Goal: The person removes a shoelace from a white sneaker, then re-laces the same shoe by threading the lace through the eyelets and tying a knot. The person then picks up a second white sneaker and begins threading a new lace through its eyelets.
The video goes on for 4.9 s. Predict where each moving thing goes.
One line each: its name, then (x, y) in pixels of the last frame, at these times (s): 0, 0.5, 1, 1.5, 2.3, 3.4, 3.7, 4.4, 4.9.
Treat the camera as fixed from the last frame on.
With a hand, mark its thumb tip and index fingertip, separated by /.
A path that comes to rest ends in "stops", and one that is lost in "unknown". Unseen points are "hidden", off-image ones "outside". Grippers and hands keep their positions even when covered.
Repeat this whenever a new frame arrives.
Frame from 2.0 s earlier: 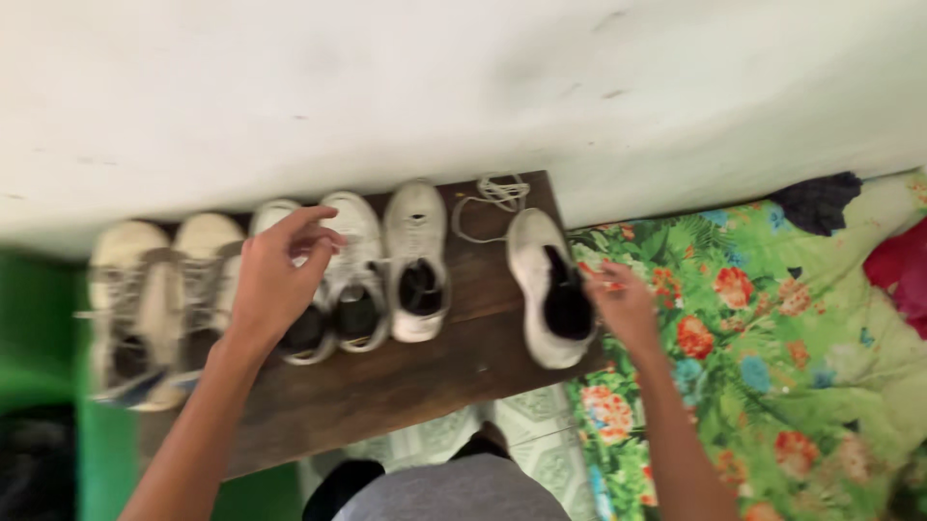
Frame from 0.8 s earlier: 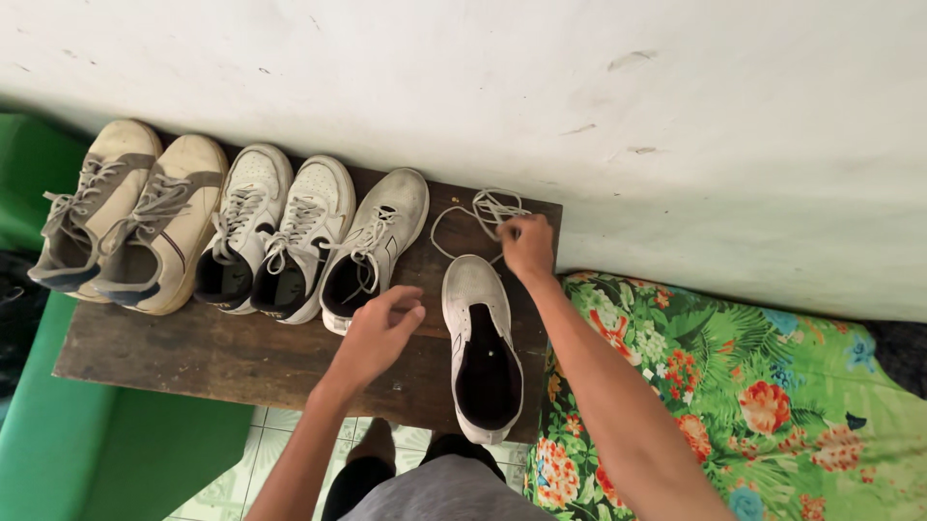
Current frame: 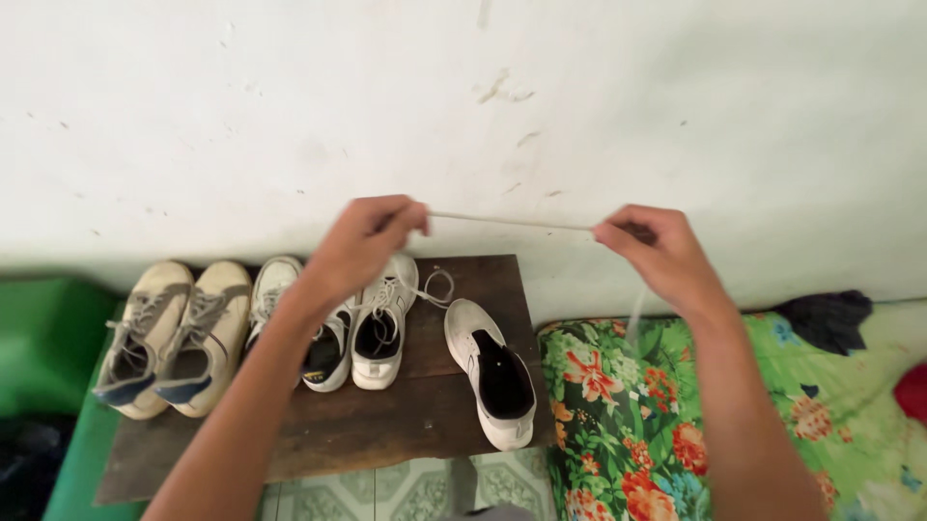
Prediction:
white shoelace: (510, 223) (471, 225) (500, 269) (553, 273) (576, 251) (494, 198) (534, 239) (525, 220) (520, 248)
left hand: (421, 215)/(423, 240) (257, 184)/(271, 214) (495, 273)/(495, 246) (576, 238)/(574, 229) (561, 218)/(544, 206) (399, 142)/(407, 169) (507, 220)/(483, 185) (390, 190)/(392, 221) (379, 197)/(386, 211)
right hand: (597, 234)/(597, 240) (683, 267)/(671, 274) (515, 286)/(504, 261) (563, 255)/(552, 251) (638, 236)/(630, 240) (603, 240)/(596, 252) (584, 240)/(576, 244) (675, 231)/(672, 237) (666, 220)/(650, 214)

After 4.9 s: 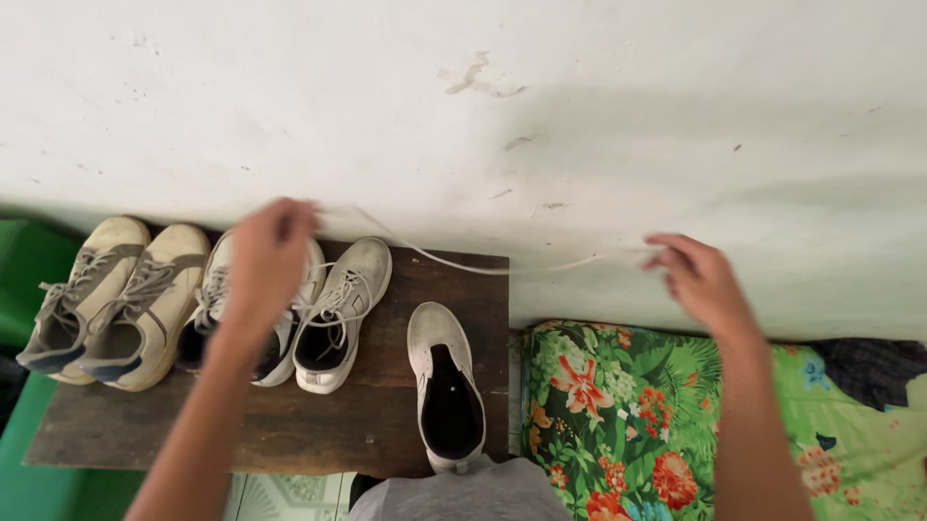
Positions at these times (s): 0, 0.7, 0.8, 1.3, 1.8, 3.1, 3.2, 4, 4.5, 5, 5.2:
white mesh sneaker with black lining: (446, 386) (446, 386) (446, 386) (446, 386) (458, 387) (330, 276) (317, 271) (289, 268) (285, 243) (267, 228) (268, 248)
white shoelace: (485, 269) (482, 304) (492, 301) (517, 333) (513, 285) (339, 220) (325, 217) (310, 218) (308, 220) (312, 232) (304, 226)
left hand: (307, 206)/(320, 221) (461, 293)/(469, 258) (474, 304)/(481, 268) (430, 306)/(417, 291) (434, 349)/(430, 354) (319, 232)/(326, 221) (311, 226)/(319, 216) (299, 227)/(310, 212) (304, 232)/(309, 206) (293, 222)/(299, 207) (288, 213)/(295, 203)
right hand: (662, 254)/(645, 243) (493, 283)/(485, 289) (510, 280)/(504, 284) (548, 268)/(543, 266) (597, 260)/(589, 255) (388, 205)/(392, 200) (369, 214)/(372, 206) (326, 231)/(321, 215) (328, 221)/(320, 206) (325, 225)/(323, 218) (314, 229)/(313, 218)

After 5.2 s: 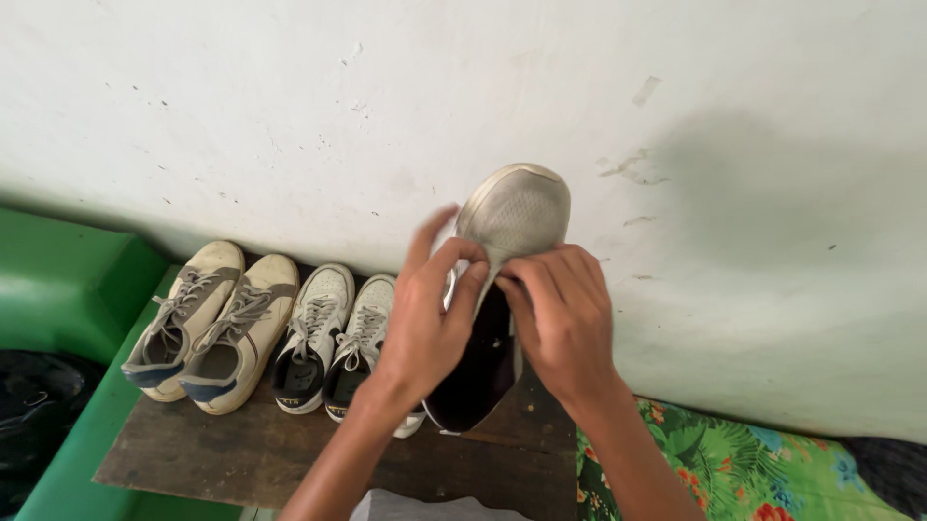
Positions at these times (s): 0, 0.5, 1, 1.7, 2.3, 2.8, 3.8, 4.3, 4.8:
white mesh sneaker with black lining: (492, 294) (455, 344) (430, 356) (434, 381) (469, 350) (488, 381) stops
white shoelace: (492, 275) (473, 308) (462, 337) (428, 324) (466, 320) (503, 364) (492, 343) (523, 321) (502, 342)
left hand: (480, 262)/(481, 254) (440, 290)/(436, 290) (388, 297)/(392, 302) (415, 286)/(419, 295) (406, 309)/(400, 292) (468, 333)/(465, 332) (340, 286)/(345, 289) (457, 340)/(471, 326) (432, 305)/(422, 312)
right hand: (500, 280)/(509, 270) (498, 313)/(496, 299) (465, 341)/(468, 334) (459, 355)/(435, 325) (506, 342)/(509, 344) (521, 388)/(532, 403) (562, 333)/(568, 335) (544, 317)/(537, 308) (590, 345)/(596, 350)

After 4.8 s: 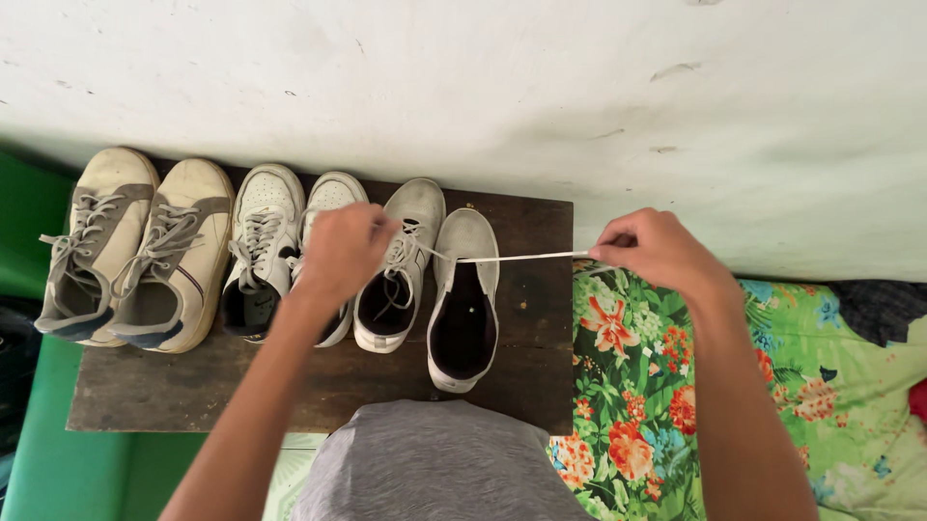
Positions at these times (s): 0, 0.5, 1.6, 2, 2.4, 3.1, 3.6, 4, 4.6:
white mesh sneaker with black lining: (463, 300) (463, 300) (463, 300) (463, 300) (463, 300) (475, 292) (480, 294) (481, 294) (481, 286)
white shoelace: (485, 259) (482, 240) (548, 256) (483, 207) (484, 237) (481, 257) stops
left hand: (393, 223)/(383, 232) (394, 219)/(390, 201) (535, 235)/(536, 231) (404, 191)/(407, 196) (467, 229)/(466, 196) (478, 253)/(478, 251) (477, 263)/(476, 263) (480, 264)/(478, 266) (483, 255)/(480, 255)
right hand: (592, 252)/(599, 256) (539, 223)/(539, 228) (544, 221)/(545, 208) (561, 227)/(550, 227) (524, 238)/(519, 234) (488, 268)/(494, 259) (498, 266)/(498, 259) (498, 267)/(497, 262) (494, 260)/(494, 256)

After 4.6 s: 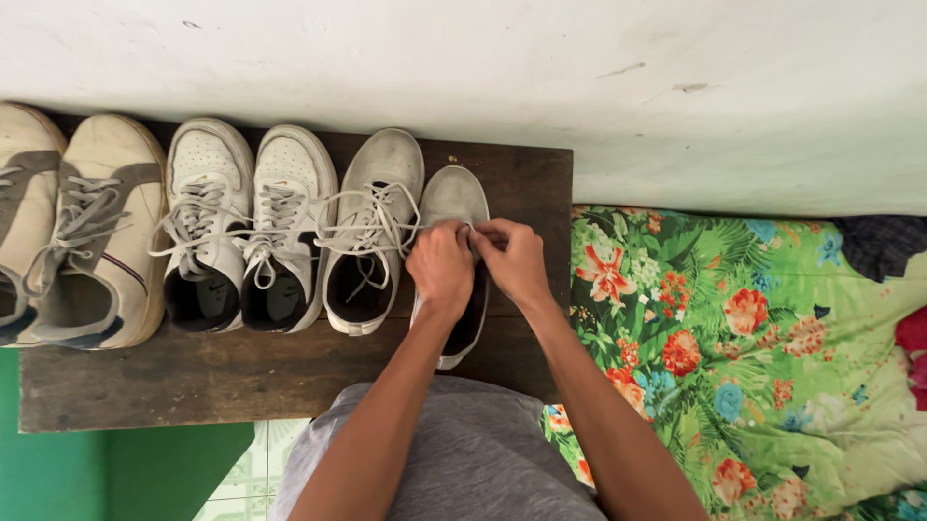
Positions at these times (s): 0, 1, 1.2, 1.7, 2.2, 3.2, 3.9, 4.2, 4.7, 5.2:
white mesh sneaker with black lining: (463, 266) (458, 274) (458, 277) (455, 278) (456, 279) (389, 252) (375, 278) (448, 289) (464, 287) (469, 287)
white shoelace: (466, 232) (496, 233) (494, 231) (472, 237) (477, 237) (409, 168) (424, 190) (434, 214) (454, 222) (467, 235)
left hand: (463, 229)/(460, 229) (439, 251)/(422, 220) (443, 261)/(426, 240) (430, 270)/(417, 272) (434, 269)/(418, 270) (312, 254)/(305, 233) (289, 260)/(289, 247) (379, 287)/(376, 273) (407, 287)/(401, 280) (424, 272)/(413, 283)
right hand: (477, 235)/(477, 229) (610, 240)/(607, 236) (559, 253)/(556, 212) (510, 242)/(511, 237) (506, 255)/(509, 219) (568, 204)/(583, 156) (601, 221)/(602, 208) (525, 267)/(531, 218) (535, 252)/(535, 239) (580, 249)/(584, 239)

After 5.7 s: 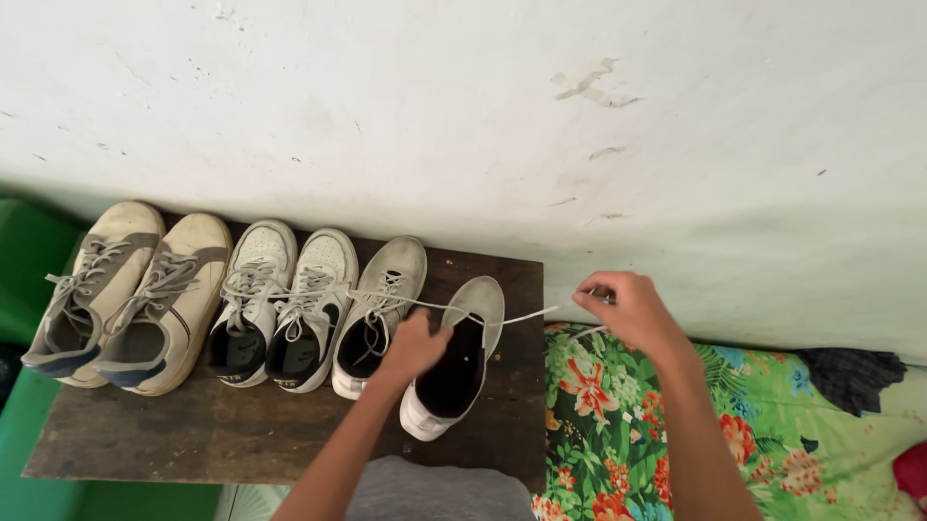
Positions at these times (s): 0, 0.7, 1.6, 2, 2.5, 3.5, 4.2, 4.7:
white mesh sneaker with black lining: (456, 356) (459, 356) (459, 356) (459, 356) (459, 356) (467, 296) (459, 285) (459, 285)
white shoelace: (478, 318) (512, 292) (582, 282) (536, 340) (465, 306) (468, 294) (463, 278) (494, 277)
left hand: (447, 328)/(426, 317) (411, 159)/(422, 183) outside/(588, 1) (646, 19)/(640, 49) (412, 236)/(396, 236) (451, 287)/(446, 285) (416, 215)/(386, 241) (436, 103)/(430, 142)
right hand: (576, 295)/(580, 297) (673, 218)/(664, 217) outside (649, 227)/(618, 196) (504, 324)/(512, 311) (490, 315)/(497, 315) (513, 311)/(520, 313) (659, 211)/(645, 212)

